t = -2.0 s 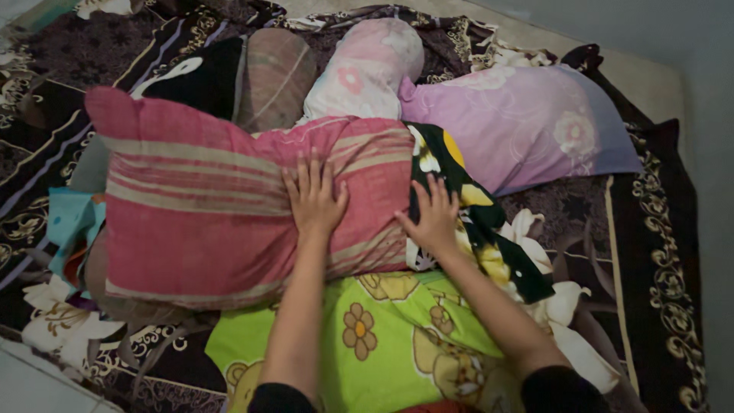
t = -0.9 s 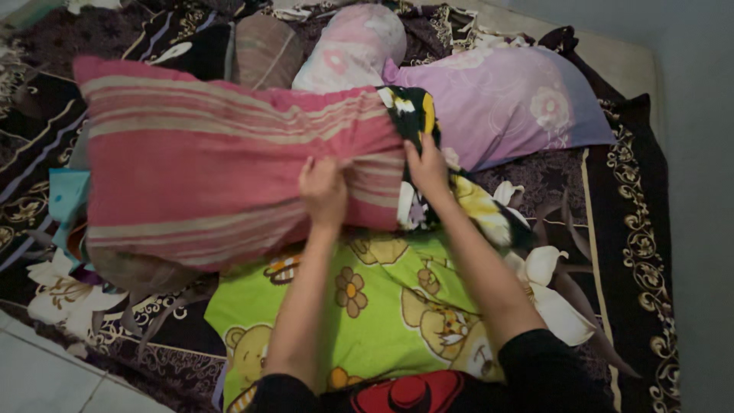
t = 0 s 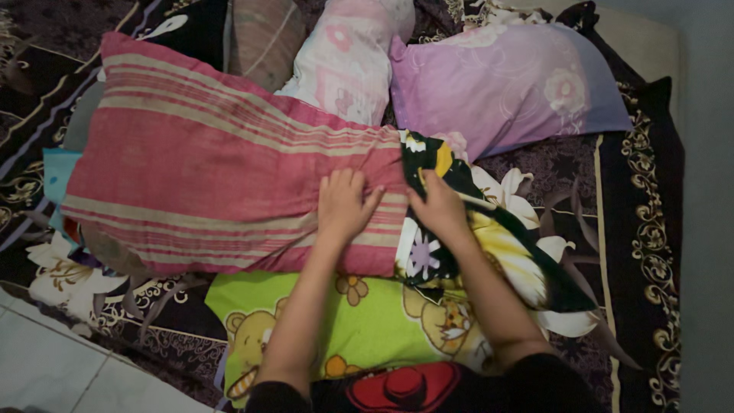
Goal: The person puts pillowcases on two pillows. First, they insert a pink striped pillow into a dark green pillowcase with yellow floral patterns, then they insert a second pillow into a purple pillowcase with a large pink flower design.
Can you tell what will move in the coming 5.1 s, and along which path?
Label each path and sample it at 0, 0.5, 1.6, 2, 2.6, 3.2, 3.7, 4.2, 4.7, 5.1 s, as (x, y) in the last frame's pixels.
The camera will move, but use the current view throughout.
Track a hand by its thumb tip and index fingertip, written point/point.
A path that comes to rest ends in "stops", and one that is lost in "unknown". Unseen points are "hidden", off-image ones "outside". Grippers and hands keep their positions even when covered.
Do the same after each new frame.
pink striped pillow: (235, 174) (253, 184) (260, 174) (268, 179) (277, 187) (271, 174) (256, 171) (256, 180) (241, 176) (233, 206)
dark green floral pillowcase: (476, 229) (473, 228) (496, 227) (493, 227) (494, 212) (511, 211) (500, 202) (506, 208) stops
left hand: (384, 188)/(364, 185) (372, 175)/(355, 188) (414, 210)/(399, 211) (402, 200)/(389, 209) (360, 170)/(354, 189) (389, 197)/(381, 206) (394, 202)/(380, 212) (236, 151)/(216, 150) (171, 162)/(140, 180) (198, 202)/(174, 216)
right hand: (409, 191)/(422, 174) (459, 195)/(468, 174) (408, 263)/(424, 244) (420, 271)/(427, 252) (544, 232)/(541, 220) (601, 221)/(609, 219) (534, 204)/(544, 199) (386, 148)/(397, 125) (373, 159)/(396, 148) (413, 126)/(428, 139)

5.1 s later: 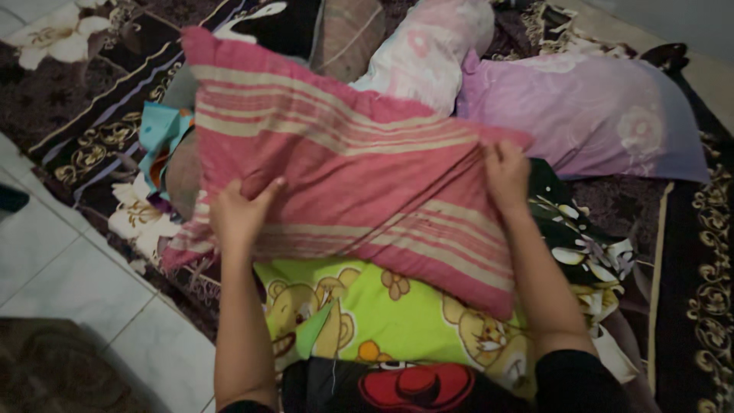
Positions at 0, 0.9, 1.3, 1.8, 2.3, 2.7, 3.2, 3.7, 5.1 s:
pink striped pillow: (350, 178) (341, 29) (354, 67) (348, 84) (343, 94) (337, 99) (356, 65) stops
dark green floral pillowcase: (571, 241) (571, 241) (571, 241) (568, 235) (561, 221) (570, 121) (399, 152) (384, 152) (403, 146)
left hand: (274, 181)/(249, 191) (349, 142)/(342, 145) (357, 155)/(350, 171) (347, 156)/(340, 168) (345, 157)/(340, 165) (343, 160)/(340, 168) (361, 187)/(363, 198) (343, 168)/(352, 174) (179, 197)/(162, 177)
right hand: (482, 144)/(494, 158) outside (360, 100)/(362, 79) (514, 217)/(551, 197) (561, 223)/(578, 221) (567, 157)/(582, 150) (417, 187)/(426, 171) (404, 211)/(410, 183) (601, 41)/(589, 29)

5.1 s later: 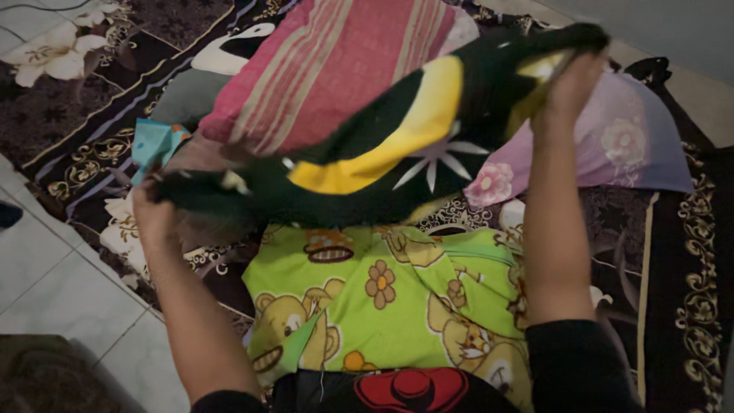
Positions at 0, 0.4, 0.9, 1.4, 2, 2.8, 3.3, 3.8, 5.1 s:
dark green floral pillowcase: (384, 149) (393, 163) (324, 114) (227, 159) (246, 166) (76, 55) (179, 95) (174, 92) (173, 106)
left hand: (172, 196)/(156, 176) (345, 186)/(327, 160) (140, 124)/(104, 116) (194, 114)/(180, 91) (203, 224)/(209, 204) (45, 164)/outside (201, 185)/(189, 175) (222, 161)/(184, 145) (259, 167)/(215, 143)
right hand: (593, 48)/(582, 37) (517, 61)/(492, 57) (530, 73)/(523, 73) (351, 172)/(355, 140) (310, 155)/(314, 138) outside (258, 88)/(258, 71) (254, 102)/(230, 76) (242, 119)/(248, 101)

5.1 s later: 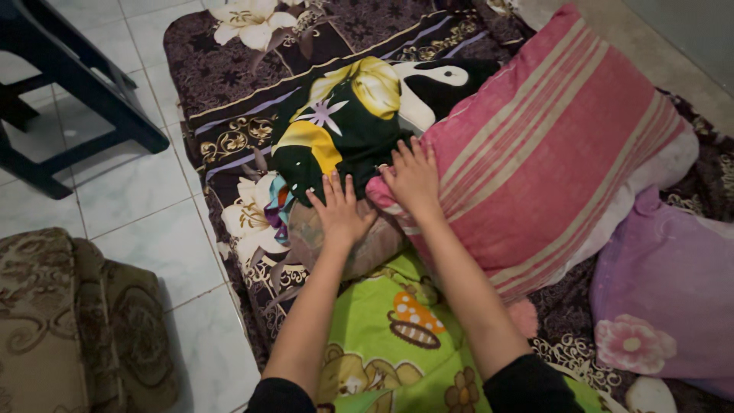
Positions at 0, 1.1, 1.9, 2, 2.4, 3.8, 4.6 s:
purple pillowcase with pink flower: (671, 293) (671, 293) (671, 293) (707, 300) (712, 305) outside (516, 229)
left hand: (375, 214)/(346, 175) (351, 215)/(329, 184) (508, 326)/(512, 282) (497, 323)/(503, 283) (497, 318)/(500, 281) (508, 325)/(501, 284) (376, 287)/(396, 271)
right hand: (383, 167)/(396, 150) (441, 278)/(446, 247) (603, 346)/(596, 338) (602, 344)/(591, 342) (609, 343)/(601, 353) outside (503, 258)/(507, 242)

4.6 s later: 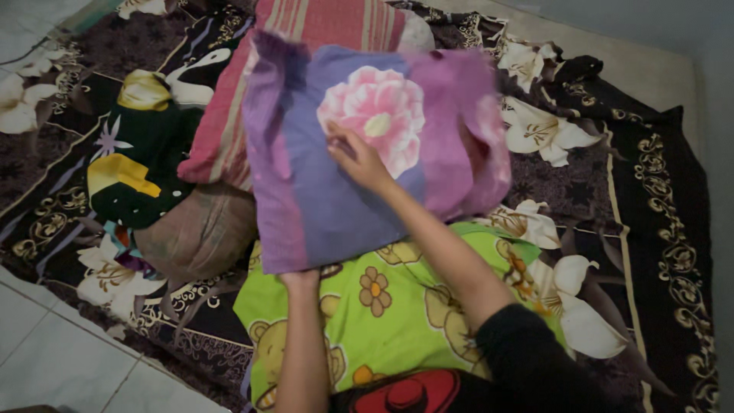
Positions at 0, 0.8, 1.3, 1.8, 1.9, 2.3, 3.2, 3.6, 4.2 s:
purple pillowcase with pink flower: (373, 149) (370, 154) (378, 150) (341, 131) (307, 137) (271, 182) (265, 179) stops
red and tan striped pillow: hidden (458, 131) (468, 122) (487, 63) (458, 83) (367, 185) (382, 147) (376, 147) (377, 152)
left hand: (271, 245)/(283, 224) (332, 200)/(278, 196) (364, 206)/(334, 198) (197, 190)/(135, 199) (136, 192)/(69, 193) (132, 219)/(79, 234) (395, 177)/(381, 145) (389, 183)/(394, 167) (395, 183)/(395, 174)
right hand: (334, 149)/(332, 138) (442, 182)/(460, 179) (490, 163)/(479, 165) (512, 136)/(503, 127) (465, 166)/(466, 149) (336, 243)/(332, 240) (412, 182)/(430, 162) (416, 179)/(427, 172) (432, 181)/(444, 177)

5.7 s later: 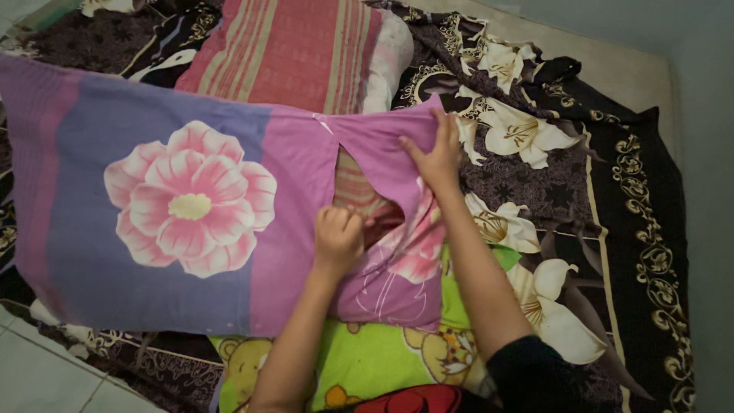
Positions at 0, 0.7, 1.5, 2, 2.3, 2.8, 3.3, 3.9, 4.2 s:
purple pillowcase with pink flower: (224, 206) (228, 212) (233, 207) (229, 213) (228, 217) (225, 218) (218, 218) (211, 219) (204, 219)
red and tan striped pillow: (362, 197) (374, 194) (391, 161) (388, 183) (385, 186) (394, 200) (375, 194) (364, 153) (345, 137)
left hand: (369, 219)/(359, 226) (370, 253)/(362, 257) (417, 169)/(396, 136) (421, 178)/(399, 166) (421, 186)/(396, 184) (412, 219)/(389, 227) (372, 163)/(337, 172) (360, 120)/(336, 101) (384, 171)/(362, 149)
right hand: (398, 140)/(436, 107) (440, 124)/(436, 123) (447, 143)/(439, 137) (444, 159)/(444, 153) (443, 158)/(445, 163) (437, 163)/(442, 169) (426, 172)/(425, 167) (425, 190)/(415, 181) (437, 185)/(432, 176)

